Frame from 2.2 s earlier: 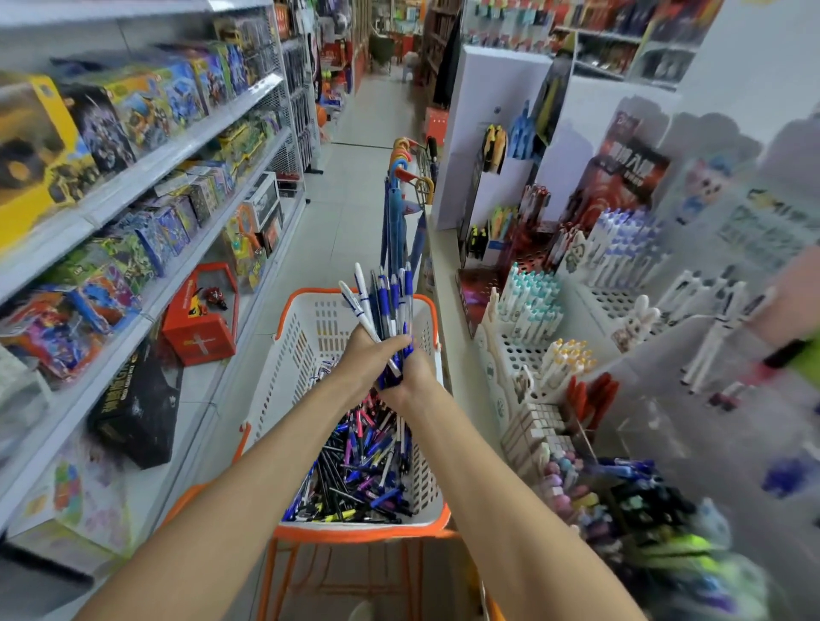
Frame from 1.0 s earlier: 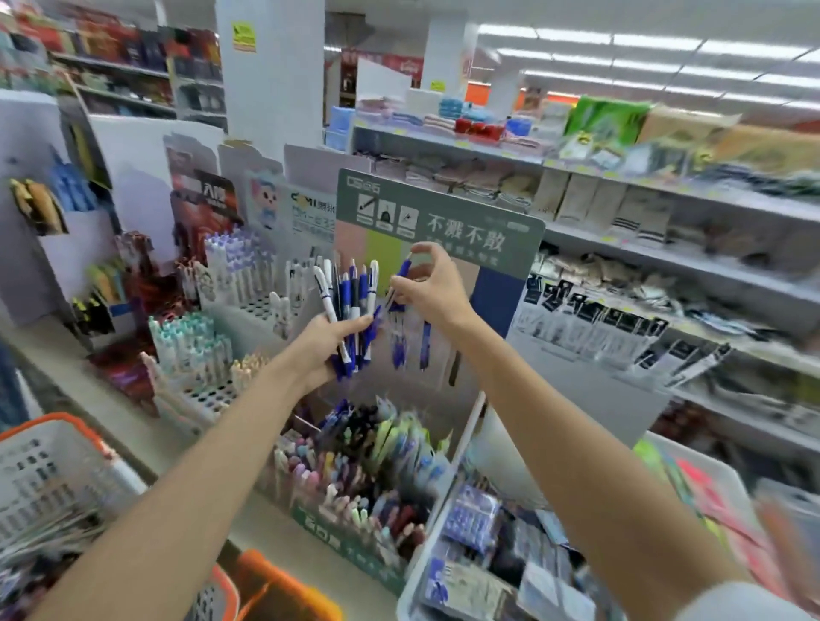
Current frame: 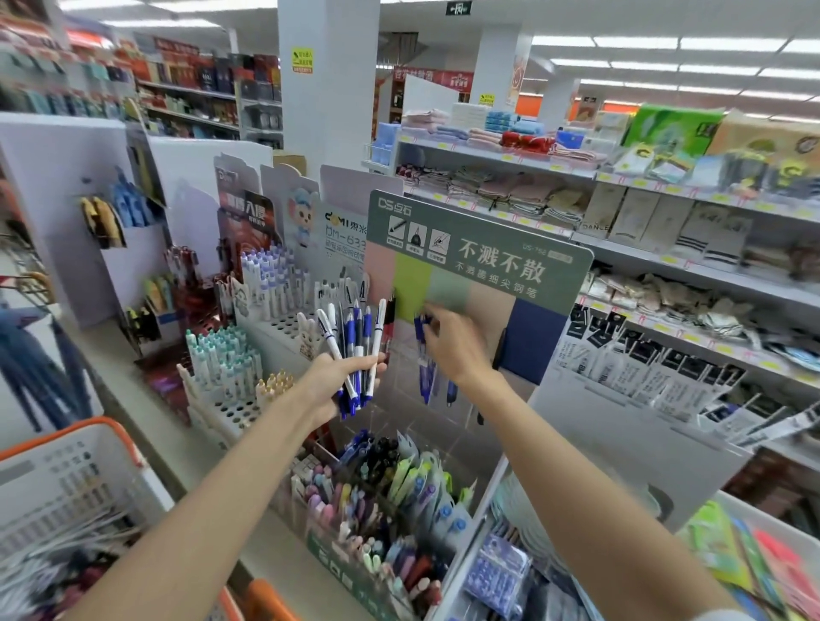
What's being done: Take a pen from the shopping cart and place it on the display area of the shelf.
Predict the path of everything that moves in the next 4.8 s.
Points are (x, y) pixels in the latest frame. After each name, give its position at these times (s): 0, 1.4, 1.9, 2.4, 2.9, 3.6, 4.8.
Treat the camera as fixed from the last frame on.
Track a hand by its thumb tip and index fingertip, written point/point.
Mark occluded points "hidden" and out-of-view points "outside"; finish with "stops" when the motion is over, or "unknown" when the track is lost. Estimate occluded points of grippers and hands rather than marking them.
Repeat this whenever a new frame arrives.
bunch of blue and white pens: (352, 352) (308, 333) (302, 335) (349, 331) (356, 345) (359, 353) (326, 338)
white pen: hidden (367, 294) (358, 309) hidden hidden hidden hidden
blue pen: hidden hidden hidden (377, 329) (441, 318) (427, 348) hidden
left hand: (376, 364)/(382, 363) (332, 335)/(335, 336) (325, 338)/(329, 343) (377, 334)/(381, 334) (380, 343)/(383, 355) (380, 355)/(387, 364) (348, 336)/(358, 339)
right hand: (432, 325)/(424, 297) (369, 281)/(376, 259) (374, 274)/(367, 249) (375, 305)/(381, 284) (444, 294)/(451, 274) (445, 311)/(441, 290) (445, 257)/(454, 239)

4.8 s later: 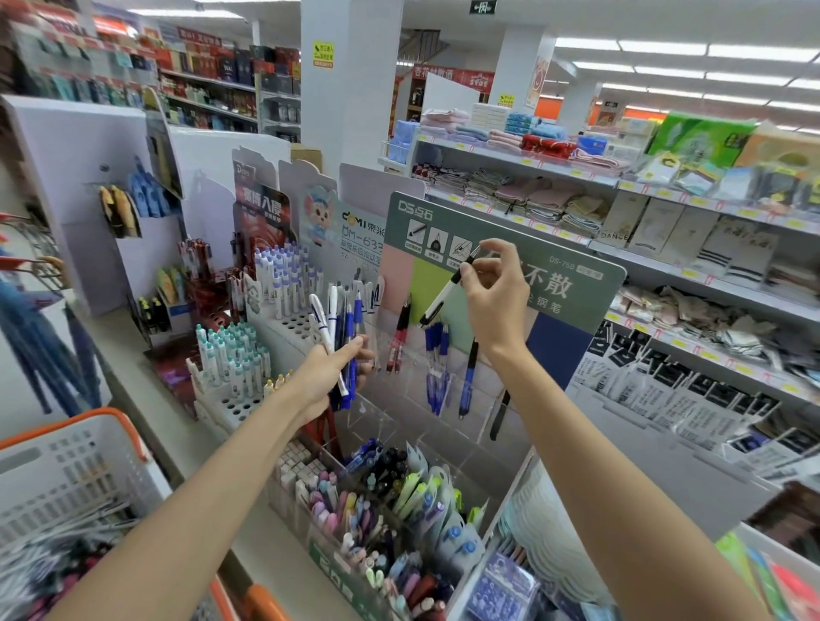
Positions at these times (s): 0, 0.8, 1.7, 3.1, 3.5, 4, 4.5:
bunch of blue and white pens: (340, 343) (332, 364) (290, 378) (336, 366) (371, 374) (377, 370) (399, 350)
black and white pen: (447, 289) (458, 329) (351, 353) hidden hidden hidden hidden
blue pen: hidden hidden hidden (417, 318) (454, 334) (443, 359) hidden
left hand: (362, 342)/(372, 345) (354, 362)/(360, 371) (306, 379)/(311, 374) (356, 368)/(360, 370) (385, 380)/(391, 376) (391, 376)/(399, 369) (419, 350)/(425, 340)
right hand: (467, 266)/(478, 247) (474, 305)/(485, 285) (362, 341)/(363, 331) (434, 294)/(442, 269) (461, 316)/(468, 287) (468, 323)/(466, 300) (434, 321)/(438, 304)

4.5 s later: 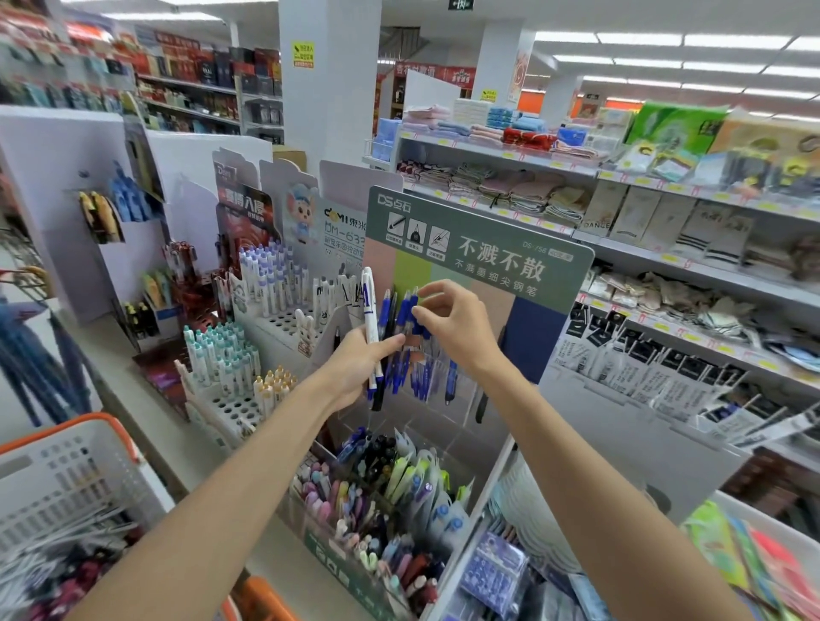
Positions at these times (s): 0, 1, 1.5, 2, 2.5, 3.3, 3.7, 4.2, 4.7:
bunch of blue and white pens: (383, 339) (370, 350) (385, 338) (357, 340) (368, 349) (388, 341) (411, 333) (438, 341) (429, 350)
blue pen: (406, 333) (430, 356) hidden hidden hidden hidden hidden hidden hidden
blue pen: hidden hidden (408, 339) (449, 312) (434, 349) hidden hidden hidden hidden
black pen: hidden hidden hidden hidden hidden (407, 363) (494, 323) (500, 372) (488, 379)
left hand: (402, 338)/(409, 328) (387, 344)/(397, 346) (409, 339)/(420, 339) (379, 339)/(391, 344) (387, 359)/(399, 350) (416, 348)/(432, 346) (433, 340)/(447, 331) (450, 343)/(460, 357) (436, 351)/(454, 358)
right hand: (415, 309)/(419, 292) (439, 326)/(438, 316) (420, 302)/(426, 283) (470, 273)/(476, 267) (442, 315)/(447, 311) (423, 316)/(424, 295) (517, 286)/(531, 268) (515, 341)/(525, 323) (511, 349)/(510, 322)

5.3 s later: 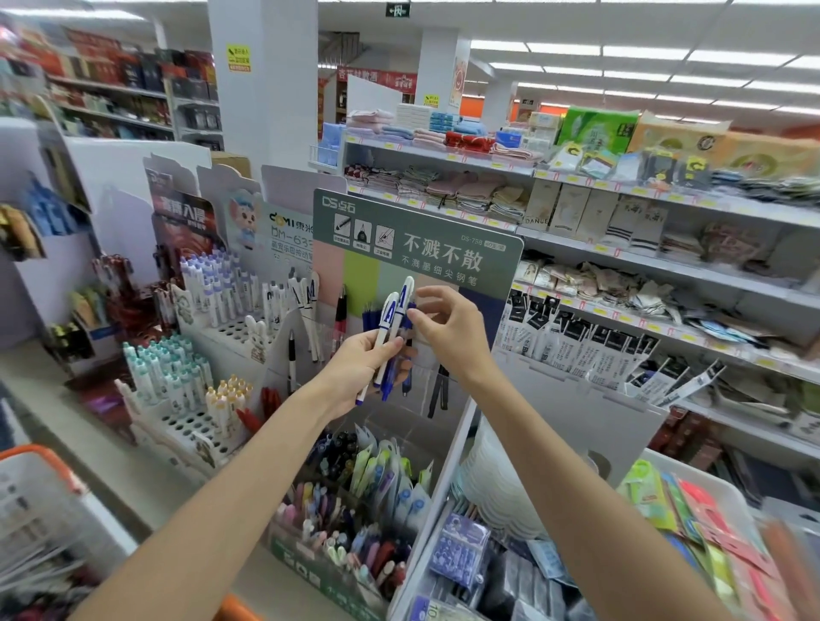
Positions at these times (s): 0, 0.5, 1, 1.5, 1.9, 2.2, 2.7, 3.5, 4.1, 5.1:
bunch of blue and white pens: (391, 333) (310, 317) (310, 330) (331, 321) hidden hidden hidden hidden hidden hidden
blue pen: (396, 352) (396, 293) (382, 343) (380, 346) hidden hidden hidden hidden hidden hidden
white pen: hidden hidden hidden hidden (325, 296) (317, 276) (312, 314) (300, 320) (300, 320) hidden
white pen: hidden hidden hidden hidden (310, 317) (267, 304) (266, 308) (317, 271) (314, 316) hidden
left hand: (400, 340)/(411, 340) (323, 319)/(337, 317) (308, 338)/(331, 341) (329, 333)/(346, 336) (317, 320)/(333, 324) (268, 314)/(284, 306) (266, 315)/(283, 308) (287, 308)/(279, 295) (222, 355)/(226, 337) (40, 594)/(62, 579)
right hand: (410, 310)/(415, 296) (417, 274)/(422, 262) (391, 314)/(394, 305) (381, 292)/(381, 272) (334, 282)/(340, 264) (333, 245)/(339, 229) (318, 297)/(320, 286) (325, 247)/(329, 229) (314, 282)/(319, 279) (128, 531)/(120, 523)

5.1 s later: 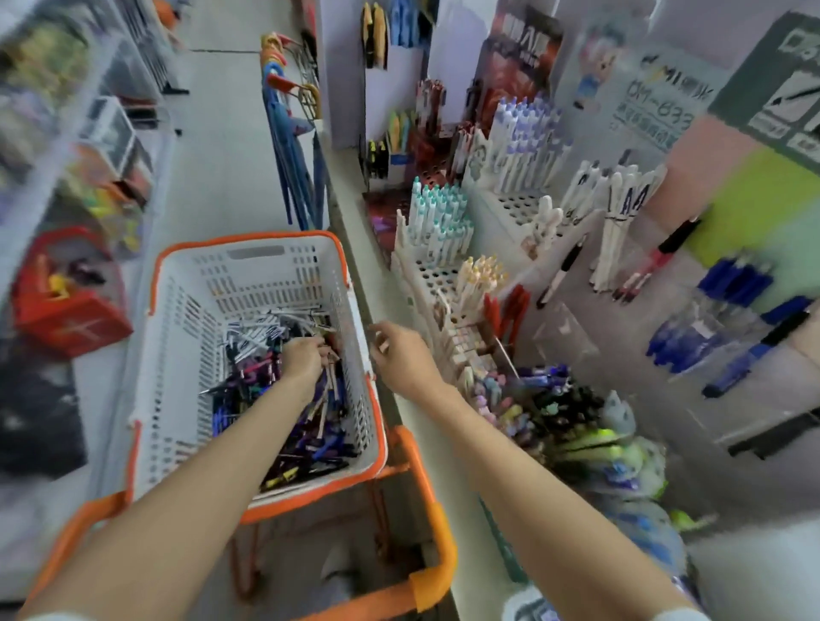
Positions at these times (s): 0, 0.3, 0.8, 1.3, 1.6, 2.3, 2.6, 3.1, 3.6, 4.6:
bunch of dark assorted pens: hidden hidden hidden hidden hidden hidden (236, 443) (238, 436) (245, 399) (242, 365)
right hand: (373, 345)/(369, 335) (327, 388)/(323, 378) (318, 410)/(314, 391) (321, 409)/(318, 392) (321, 410)/(317, 392) (321, 413)/(317, 395) (320, 414)/(315, 400) (321, 416)/(317, 404) (322, 417)/(316, 406) (269, 300)/(264, 303)

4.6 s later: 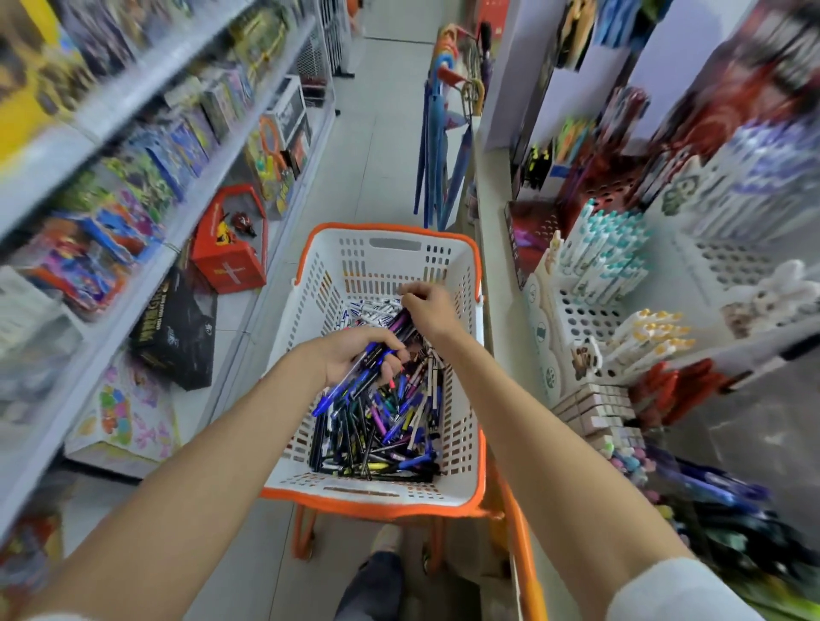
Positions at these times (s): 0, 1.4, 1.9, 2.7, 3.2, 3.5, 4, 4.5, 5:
bunch of dark assorted pens: (369, 359) (392, 284) (373, 303) (372, 316) (377, 317) (376, 317) (375, 327) (363, 306) (355, 304)
blue pen with black grip: hidden hidden hidden (401, 310) (418, 310) (413, 313) (412, 328) (414, 234) (379, 300)
left hand: (405, 353)/(404, 359) (420, 298)/(402, 277) (404, 308)/(413, 300) (398, 321)/(419, 319) (399, 320)/(420, 316) (407, 325)/(420, 316) (404, 343)/(422, 330) (391, 310)/(398, 304) (384, 296)/(391, 293)
right hand: (406, 299)/(400, 300) (450, 314)/(407, 314) (427, 265)/(413, 279) (398, 290)/(403, 304) (407, 290)/(418, 300) (396, 292)/(422, 307) (404, 285)/(413, 280) (450, 238)/(445, 229) (387, 295)/(379, 282)

